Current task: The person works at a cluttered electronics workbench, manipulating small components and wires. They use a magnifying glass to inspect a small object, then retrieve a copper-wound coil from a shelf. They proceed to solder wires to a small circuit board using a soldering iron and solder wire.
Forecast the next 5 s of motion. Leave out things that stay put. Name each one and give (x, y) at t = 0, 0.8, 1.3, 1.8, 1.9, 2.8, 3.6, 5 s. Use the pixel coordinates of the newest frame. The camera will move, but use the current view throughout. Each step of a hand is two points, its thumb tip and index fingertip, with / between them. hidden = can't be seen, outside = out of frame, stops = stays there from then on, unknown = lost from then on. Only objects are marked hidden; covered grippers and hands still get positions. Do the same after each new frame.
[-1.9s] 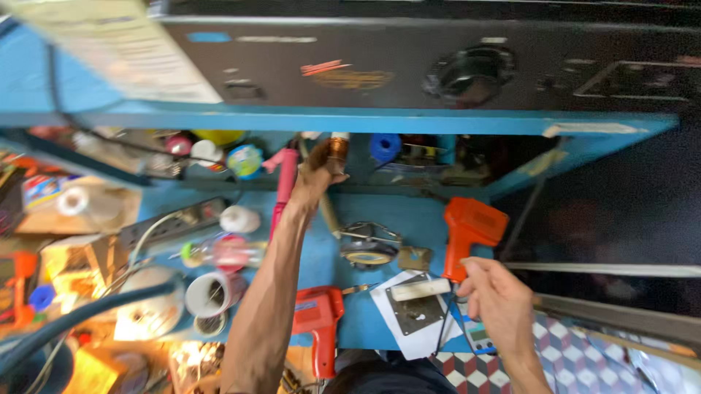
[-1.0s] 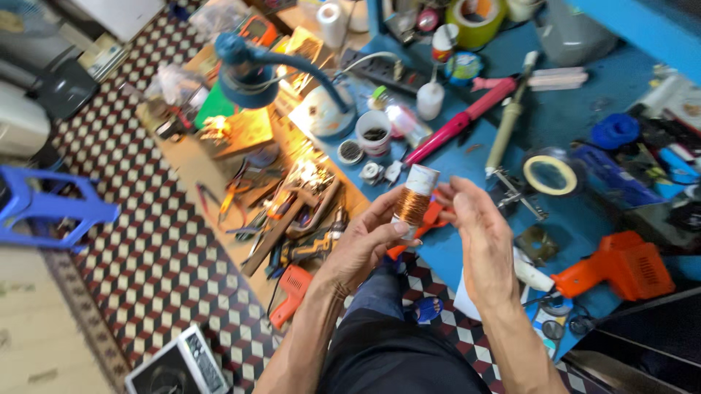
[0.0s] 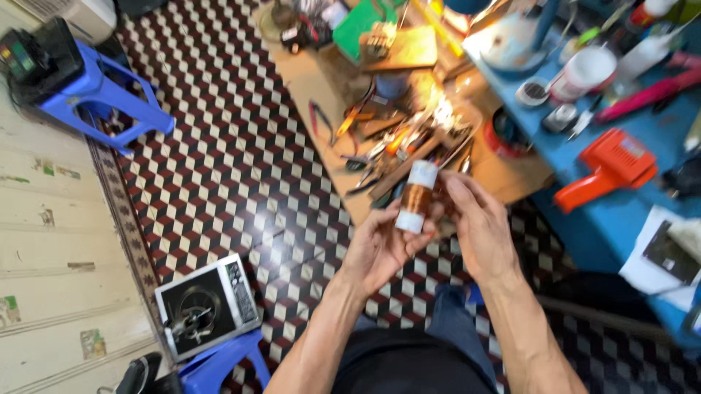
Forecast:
white spool of copper wire: (416, 197) (286, 119) (273, 35) outside outside outside outside outside
left hand: (392, 209)/(420, 192) (287, 128)/(282, 110) (269, 41)/(272, 29) outside outside outside outside outside
right hand: (455, 186)/(438, 178) (308, 127)/(310, 121) (287, 53)/(291, 54) (317, 10)/(318, 14) (321, 4)/(322, 7) (390, 20)/(395, 27) outside outside

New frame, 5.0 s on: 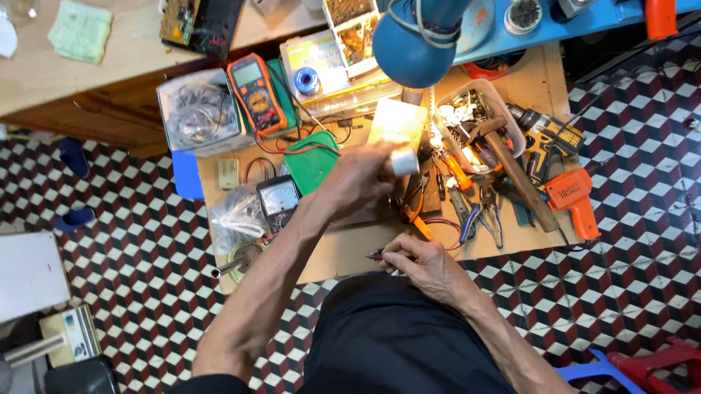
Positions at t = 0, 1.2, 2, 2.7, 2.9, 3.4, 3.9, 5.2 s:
white spool of copper wire: (399, 164) (355, 161) (347, 161) (387, 157) (400, 154) (399, 148) (390, 149) (386, 145)
left hand: (389, 186)/(403, 144) (375, 179)/(366, 142) (363, 179)/(358, 148) (396, 161)/(394, 147) (417, 165)/(394, 136) (396, 135)/(403, 142) (407, 153)/(394, 146) (389, 144)/(396, 145)
right hand: (389, 255)/(386, 257) (472, 196)/(463, 198) (538, 136)/(526, 132) (469, 158)/(463, 151) (465, 155)/(463, 149) (449, 149)/(446, 147) (424, 139)/(423, 141) (407, 150)/(413, 153)

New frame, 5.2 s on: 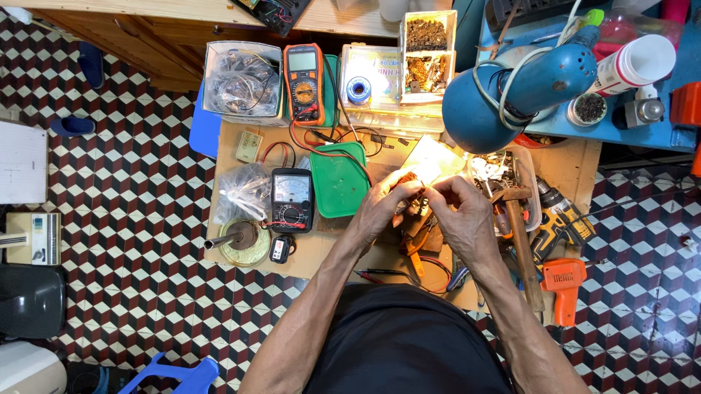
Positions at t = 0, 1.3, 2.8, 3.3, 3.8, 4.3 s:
white spool of copper wire: (411, 181) (393, 171) (394, 173) (395, 172) (402, 175) (406, 184)
left hand: (414, 184)/(419, 182) (404, 179)/(401, 156) (397, 176)/(397, 165) (400, 176)/(399, 162) (410, 181)/(408, 162) (417, 191)/(416, 175)
right hand: (430, 194)/(433, 197) (427, 196)/(419, 201) (427, 198)/(422, 203) (429, 198)/(423, 205) (431, 202)/(427, 205) (434, 206)/(435, 204)

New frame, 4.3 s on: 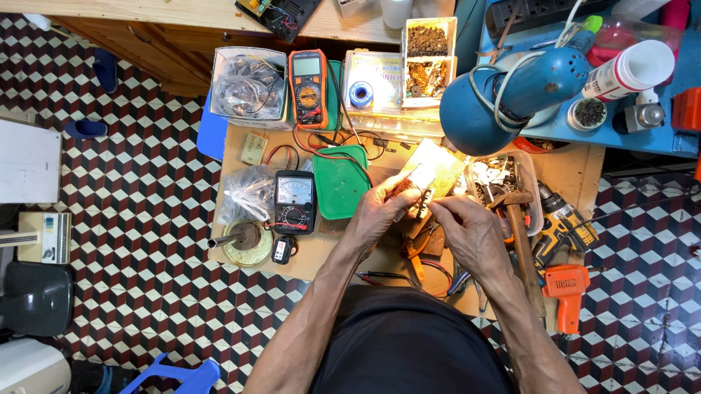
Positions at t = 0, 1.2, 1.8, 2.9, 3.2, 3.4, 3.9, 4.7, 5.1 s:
white spool of copper wire: (406, 186) (409, 184) (400, 177) (398, 186) (395, 185) (393, 185) (373, 169) (401, 212) (394, 183)
left hand: (417, 193)/(416, 177) (401, 186)/(408, 171) (393, 175)/(398, 167) (386, 174)/(400, 167) (385, 169)/(397, 172) (386, 170)/(394, 172) (362, 154)/(373, 155) (406, 204)/(401, 197) (391, 174)/(387, 171)
right hand: (433, 207)/(434, 207) (432, 213)/(432, 211) (437, 214)/(426, 211) (432, 199)/(439, 218) (429, 202)/(440, 224) (427, 204)/(439, 226) (429, 199)/(425, 201) (422, 183)/(424, 185) (415, 207)/(413, 204)

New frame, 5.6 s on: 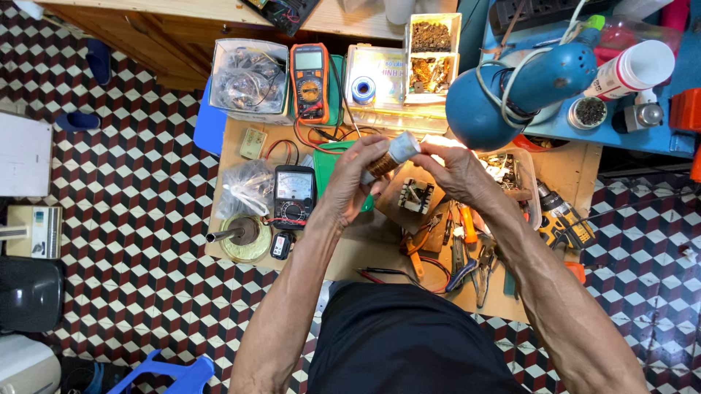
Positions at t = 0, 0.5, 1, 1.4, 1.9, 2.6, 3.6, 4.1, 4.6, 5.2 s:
white spool of copper wire: (388, 160) (373, 185) (364, 209) (367, 225) (374, 226) (380, 215) (337, 202) (341, 200) (341, 198) (338, 185)
small transformer with terminals: (415, 197) (415, 197) (415, 197) (415, 197) (415, 197) (415, 197) (427, 178) (419, 187) (416, 188) (412, 189)
rectangular wooden block: (419, 186) (419, 186) (419, 186) (419, 186) (419, 186) (419, 186) (419, 179) (415, 185) (414, 185) (405, 184)
left hand: (381, 144)/(387, 143) (375, 180)/(373, 168) (369, 212)/(359, 200) (374, 229)/(367, 220) (379, 230)/(377, 221) (387, 224)/(381, 212) (343, 212)/(338, 201) (342, 208)/(341, 198) (344, 215)/(331, 188) (343, 189)/(329, 175)
right hand: (418, 160)/(414, 157) (386, 157)/(384, 154) (376, 203)/(379, 201) (387, 241)/(392, 240) (397, 245)/(399, 240) (399, 238)/(397, 229) (413, 200)/(444, 184) (401, 208)/(428, 172) (387, 200)/(387, 194) (395, 199)/(395, 194)

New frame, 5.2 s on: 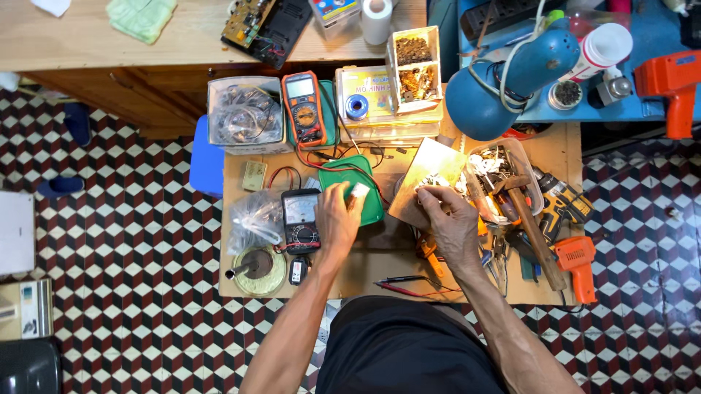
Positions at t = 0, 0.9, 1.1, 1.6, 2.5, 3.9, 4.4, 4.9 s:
white spool of copper wire: (354, 198) hidden hidden (408, 228) stops
rectangular wooden block: (427, 181) (441, 170) stops
green-handled pliers: (498, 266) (498, 266) (498, 266) (498, 266) (498, 266) (498, 266) (506, 232) (486, 213)
left hand: (365, 198)/(349, 187) (399, 142)/(401, 148) (404, 128)/(406, 133) (424, 167)/(420, 167) (412, 170)/(410, 147) (435, 160)/(433, 158) (431, 149)/(426, 152) (432, 147)/(431, 153)
right hand: (423, 194)/(420, 191) (409, 211)/(412, 205) (408, 213)/(411, 206) (429, 162)/(428, 157) (440, 154)/(438, 153) (463, 254)/(475, 242) (500, 225)/(500, 229) (483, 176)/(465, 174)

